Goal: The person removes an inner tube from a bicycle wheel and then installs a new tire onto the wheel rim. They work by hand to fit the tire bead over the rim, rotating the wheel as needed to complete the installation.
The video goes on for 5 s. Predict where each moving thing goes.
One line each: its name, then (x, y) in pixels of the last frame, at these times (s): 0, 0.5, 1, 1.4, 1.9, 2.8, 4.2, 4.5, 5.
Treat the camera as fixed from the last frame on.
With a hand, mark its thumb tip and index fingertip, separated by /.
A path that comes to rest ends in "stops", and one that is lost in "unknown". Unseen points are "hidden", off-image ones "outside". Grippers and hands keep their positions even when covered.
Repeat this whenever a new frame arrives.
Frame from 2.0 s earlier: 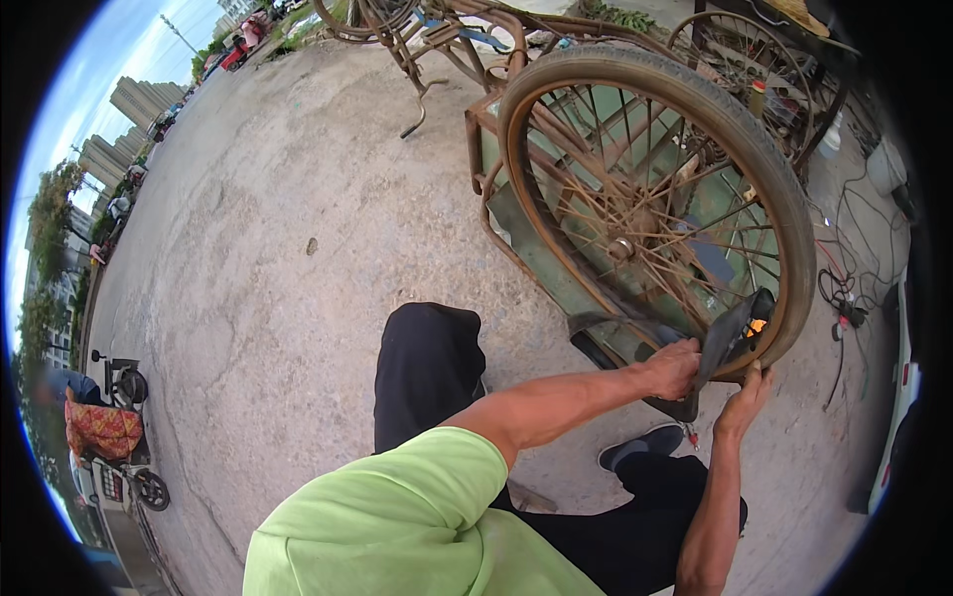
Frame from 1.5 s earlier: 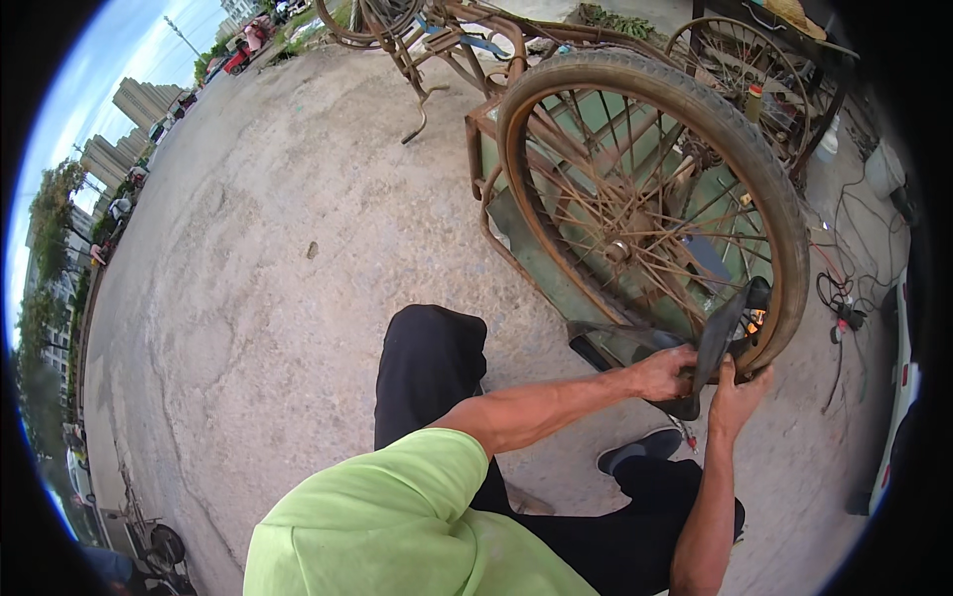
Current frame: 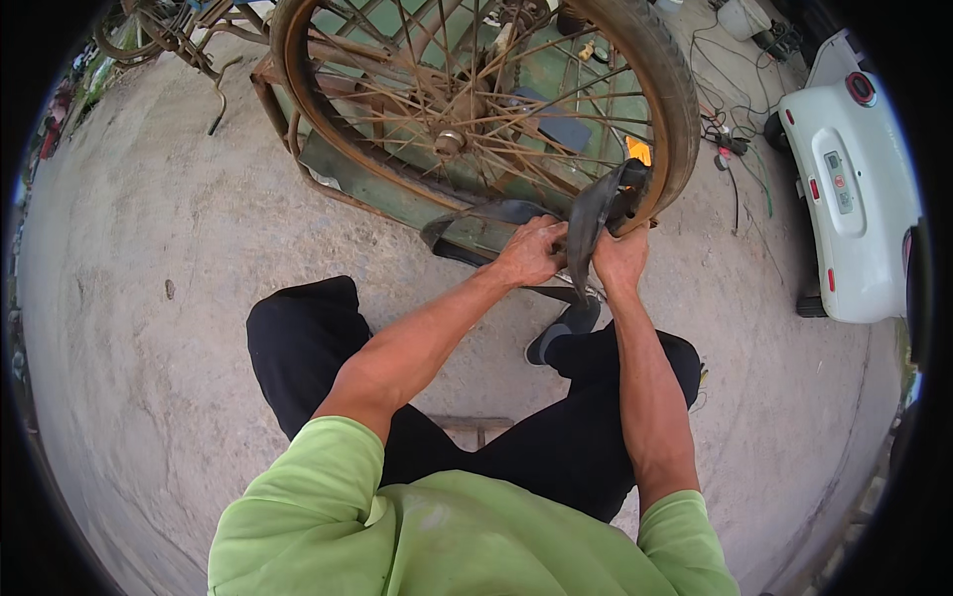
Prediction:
black rubber inner tube: (581, 231) (568, 244) (570, 261) (559, 257) (519, 293) (336, 114) (327, 185) (387, 145) (553, 208)
rusty spoked wheel with tire: (476, 101) (483, 105) (497, 97) (487, 102) (469, 98) (472, 92) (472, 85) (479, 88) (485, 95)
left hand: (566, 259)/(574, 233) (560, 254)/(557, 241) (565, 263)/(565, 235) (558, 267)/(559, 228) (503, 383)/(503, 359) (152, 158)/(155, 163) (145, 296)/(133, 275) (231, 169)/(215, 153) (592, 260)/(576, 222)
right hand: (600, 224)/(624, 217) (586, 224)/(603, 218) (560, 249)/(571, 239) (556, 244)/(563, 223) (561, 245)/(561, 229) (568, 236)/(571, 224) (551, 228)/(551, 213) (576, 236)/(571, 222) (635, 208)/(631, 197)

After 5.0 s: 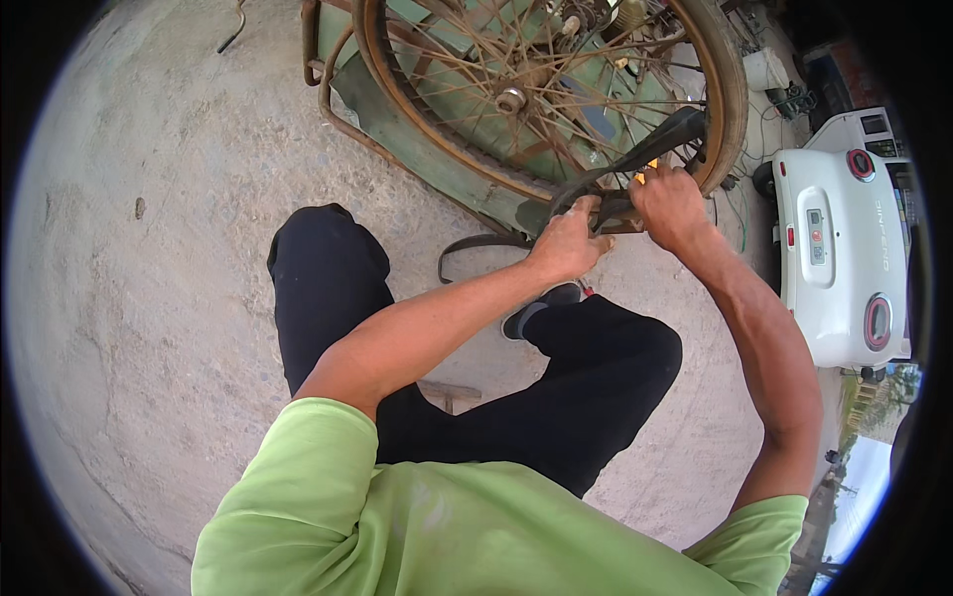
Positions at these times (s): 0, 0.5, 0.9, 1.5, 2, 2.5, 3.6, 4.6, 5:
black rubber inner tube: (578, 188) (576, 184) (569, 176) (578, 173) (577, 168) (577, 164) (564, 171) (553, 192) (541, 201)
rusty spoked wheel with tire: (539, 72) (541, 67) (542, 67) (543, 67) (542, 68) (547, 72) (585, 68) (540, 67) (527, 83)
left hand: (606, 242)/(594, 205) (618, 204)/(619, 198) (627, 201)/(620, 195) (653, 208)/(646, 213) (651, 212)/(657, 198) (674, 236)/(674, 212) (628, 237)/(636, 213) (595, 249)/(600, 212) (616, 250)/(621, 219)
right hand: (650, 204)/(648, 195) (665, 196)/(662, 190) (676, 196)/(673, 190) (677, 193)/(679, 189) (688, 188)/(689, 178) (684, 192)/(683, 176) (682, 166)/(740, 162) (631, 206)/(659, 192) (635, 209)/(649, 201)

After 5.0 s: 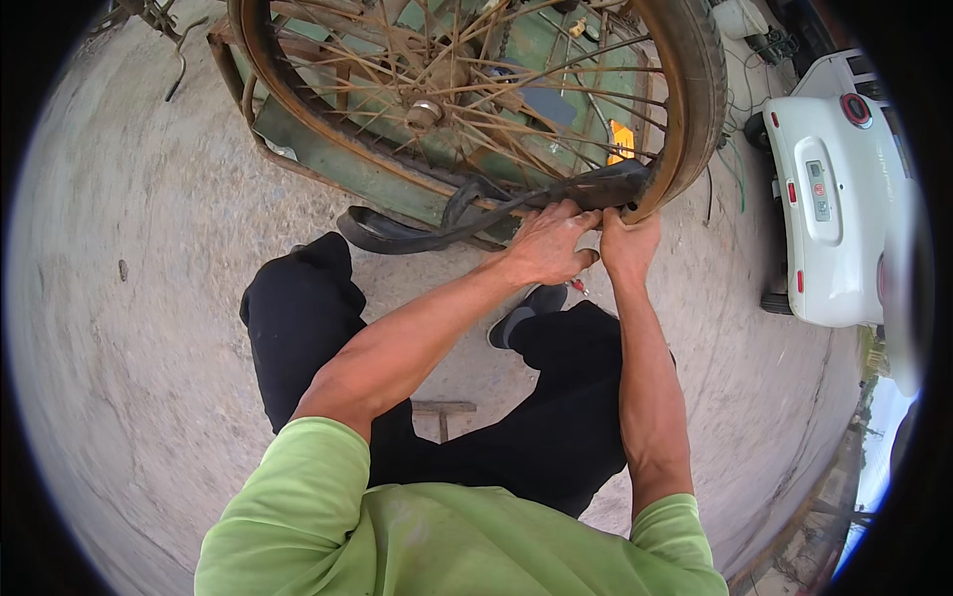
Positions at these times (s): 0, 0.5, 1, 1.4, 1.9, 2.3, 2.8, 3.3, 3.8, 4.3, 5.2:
black rubber inner tube: (499, 212) (496, 211) (531, 171) (542, 151) (524, 137) (526, 143) (537, 143) (533, 158) (544, 142) (546, 145) (538, 137)
left hand: (591, 257)/(594, 217) (598, 234)/(602, 207) (526, 210)/(517, 200) (549, 205)/(540, 199) (525, 200)/(507, 191) (546, 206)/(530, 200) (539, 237)/(539, 213) (554, 242)/(553, 205) (563, 256)/(581, 210) (584, 252)/(590, 202) (578, 219)/(583, 202)
right hand: (610, 204)/(627, 192) (624, 183)/(647, 178) (613, 184)/(644, 176) (626, 168)/(663, 162) (619, 178)/(645, 171) (621, 179)/(648, 170) (614, 183)/(643, 173) (617, 185)/(643, 171) (625, 177)/(653, 166) (630, 176)/(654, 163) (608, 184)/(623, 178)

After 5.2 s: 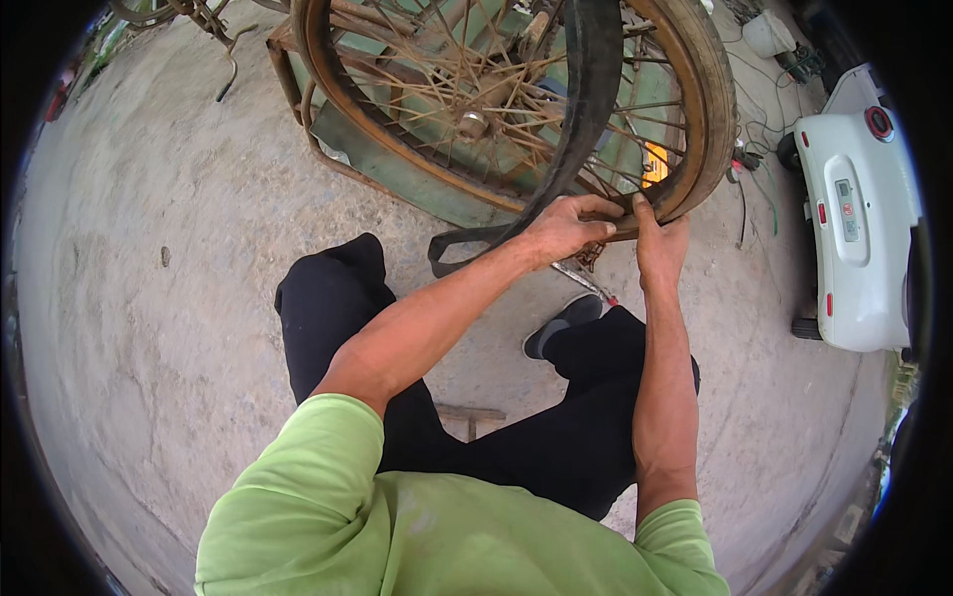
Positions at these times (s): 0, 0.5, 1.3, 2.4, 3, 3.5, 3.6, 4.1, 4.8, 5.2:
black rubber inner tube: (572, 152) (418, 171) (451, 167) (446, 160) (440, 153) (429, 170) (424, 179) (395, 197) (373, 214) (376, 209)
left hand: (609, 229)/(614, 214) (500, 222)/(489, 203) (577, 216)/(573, 210) (602, 247)/(601, 225) (614, 239)/(613, 223) (630, 242)/(639, 222) (634, 231)/(646, 214) (581, 192)/(585, 188) (576, 217)/(566, 210) (580, 221)/(568, 224)
right hand: (636, 196)/(651, 191) (639, 180)/(661, 179) (623, 195)/(655, 187) (635, 205)/(660, 192) (640, 201)/(666, 188) (645, 187)/(683, 177) (646, 182)/(683, 173) (648, 178)/(672, 180) (648, 187)/(669, 182) (647, 190)/(670, 182)

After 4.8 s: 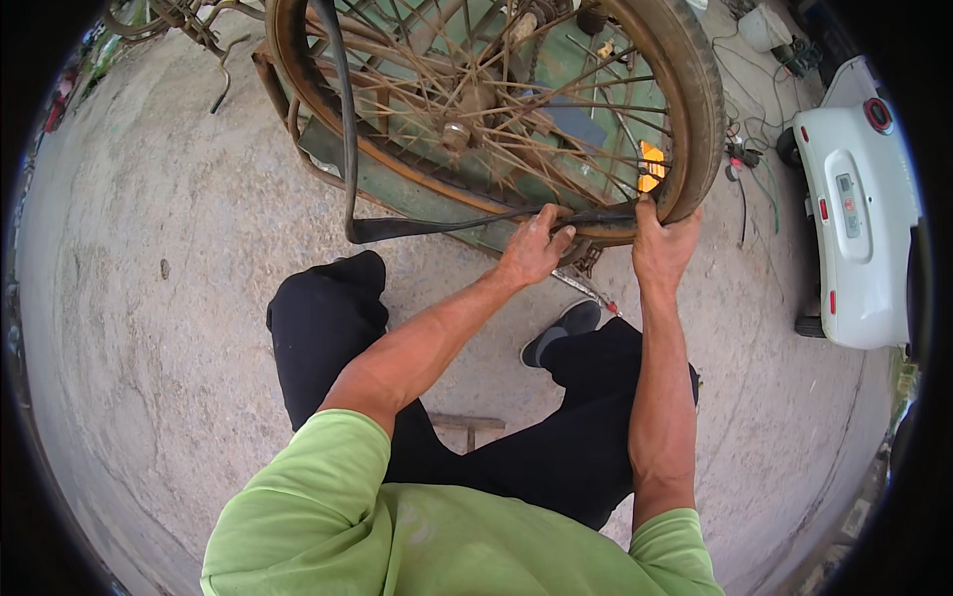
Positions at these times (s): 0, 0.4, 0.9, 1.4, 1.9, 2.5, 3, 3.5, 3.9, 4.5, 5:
black rubber inner tube: (365, 226) (368, 221) (368, 218) (370, 220) (376, 219) (394, 236) (402, 211) (408, 212) (403, 217) (406, 209) (415, 212)
left hand: (571, 225)/(561, 218) (576, 229)/(564, 232) (578, 229)/(571, 225) (577, 271)/(584, 232) (591, 265)/(595, 228) (629, 245)/(635, 216) (602, 204)/(603, 191) (593, 231)/(592, 213) (595, 262)/(601, 241) (616, 257)/(625, 228) (598, 206)/(601, 197)
right hand: (644, 193)/(666, 187) (643, 197)/(667, 187) (639, 197)/(660, 191) (640, 191)/(670, 184) (645, 193)/(669, 186) (651, 181)/(701, 164) (644, 190)/(674, 184) (630, 222)/(659, 201) (629, 217)/(665, 195) (647, 203)/(672, 187) (642, 198)/(664, 191)

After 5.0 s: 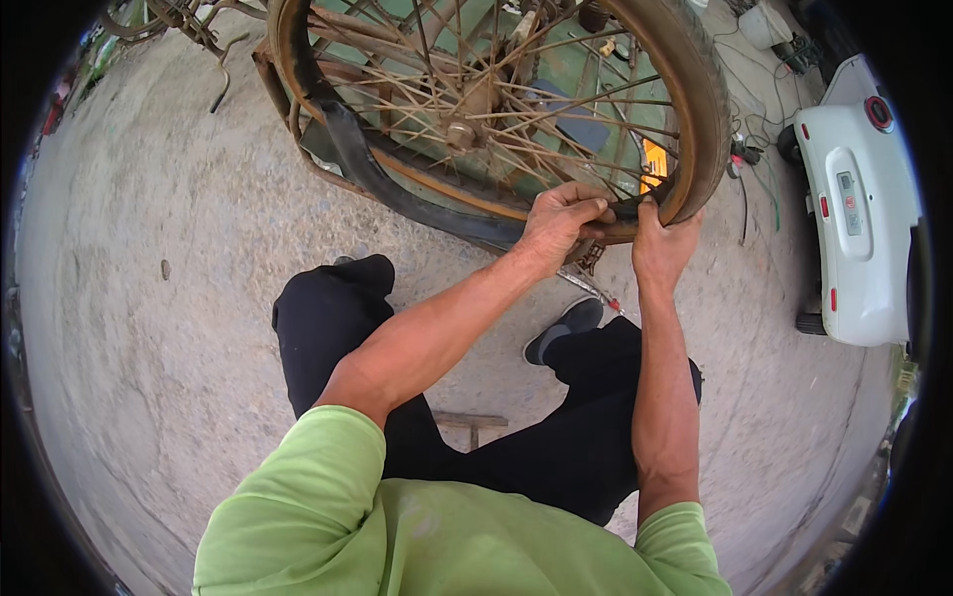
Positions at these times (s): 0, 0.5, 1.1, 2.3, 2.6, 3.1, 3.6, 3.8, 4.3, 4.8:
black rubber inner tube: (420, 210) (428, 202) (418, 195) (425, 205) (421, 209) (431, 204) (425, 205) (423, 213) (440, 218) (447, 218)
left hand: (604, 206)/(607, 197) (585, 217)/(581, 205) (594, 229)/(584, 229) (604, 241)/(602, 226) (608, 258)/(605, 232) (596, 222)/(594, 218) (598, 256)/(601, 239) (606, 251)/(604, 235) (626, 247)/(631, 220) (583, 239)/(578, 226)
right hand: (648, 197)/(670, 191) (651, 206)/(672, 191) (643, 213)/(667, 192) (648, 199)/(674, 188) (651, 196)/(678, 186) (655, 193)/(680, 183) (649, 191)/(681, 180) (647, 187)/(686, 174) (640, 204)/(665, 196) (648, 202)/(670, 190)

